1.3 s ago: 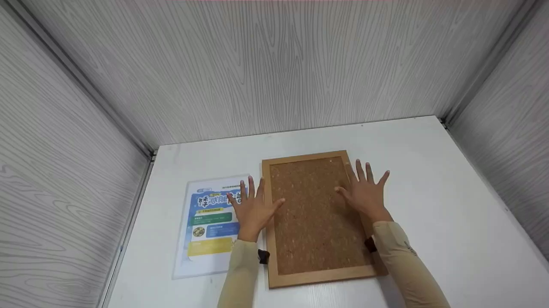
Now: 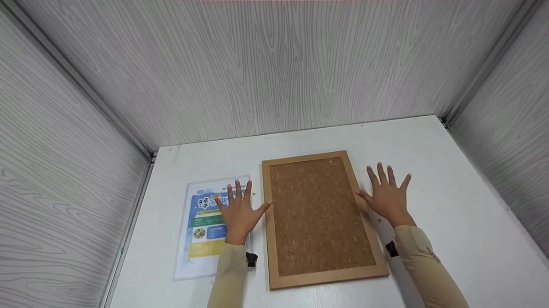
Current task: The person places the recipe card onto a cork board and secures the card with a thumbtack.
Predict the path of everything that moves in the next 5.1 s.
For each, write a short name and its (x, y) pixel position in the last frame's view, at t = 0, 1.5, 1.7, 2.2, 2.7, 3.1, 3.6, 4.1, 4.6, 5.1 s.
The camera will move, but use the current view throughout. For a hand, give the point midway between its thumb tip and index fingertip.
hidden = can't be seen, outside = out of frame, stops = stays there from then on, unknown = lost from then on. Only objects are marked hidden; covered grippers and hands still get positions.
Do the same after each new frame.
left hand: (256, 188) (210, 203) (207, 205) (198, 214) (186, 223) (185, 233) stops
right hand: (358, 175) (379, 199) (378, 205) (376, 210) (375, 213) (375, 216) stops

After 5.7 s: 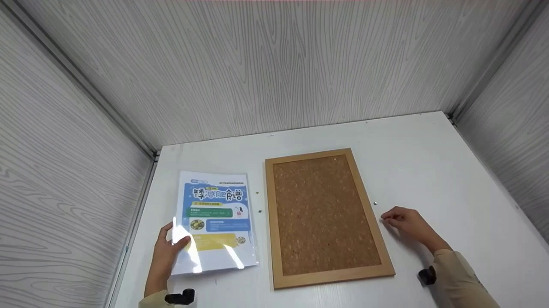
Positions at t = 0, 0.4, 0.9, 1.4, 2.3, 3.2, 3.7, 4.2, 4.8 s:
laminated recipe card: (214, 219) (215, 215) (223, 198) (224, 198) (225, 197) (238, 211) (239, 213) stops
left hand: (181, 224) (182, 218) (186, 207) (188, 205) (190, 205) (207, 212) (206, 216) (207, 220) (203, 222)
right hand: (380, 215) (379, 215) (379, 215) (353, 221) (295, 220) (290, 221) (285, 224) (283, 225) (279, 226)

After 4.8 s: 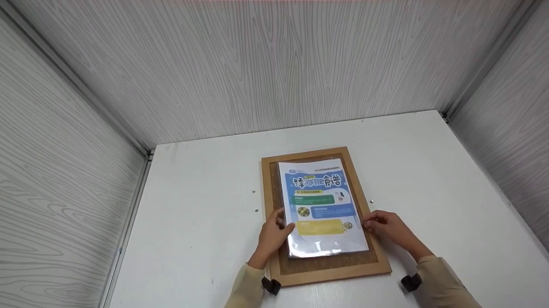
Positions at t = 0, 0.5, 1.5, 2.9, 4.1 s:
right hand: (361, 217) (359, 218) (359, 230) stops

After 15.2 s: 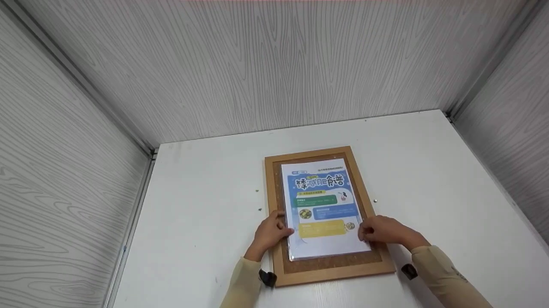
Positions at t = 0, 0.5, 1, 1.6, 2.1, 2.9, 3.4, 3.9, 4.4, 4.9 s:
right hand: (358, 234) (363, 218) (373, 198) stops

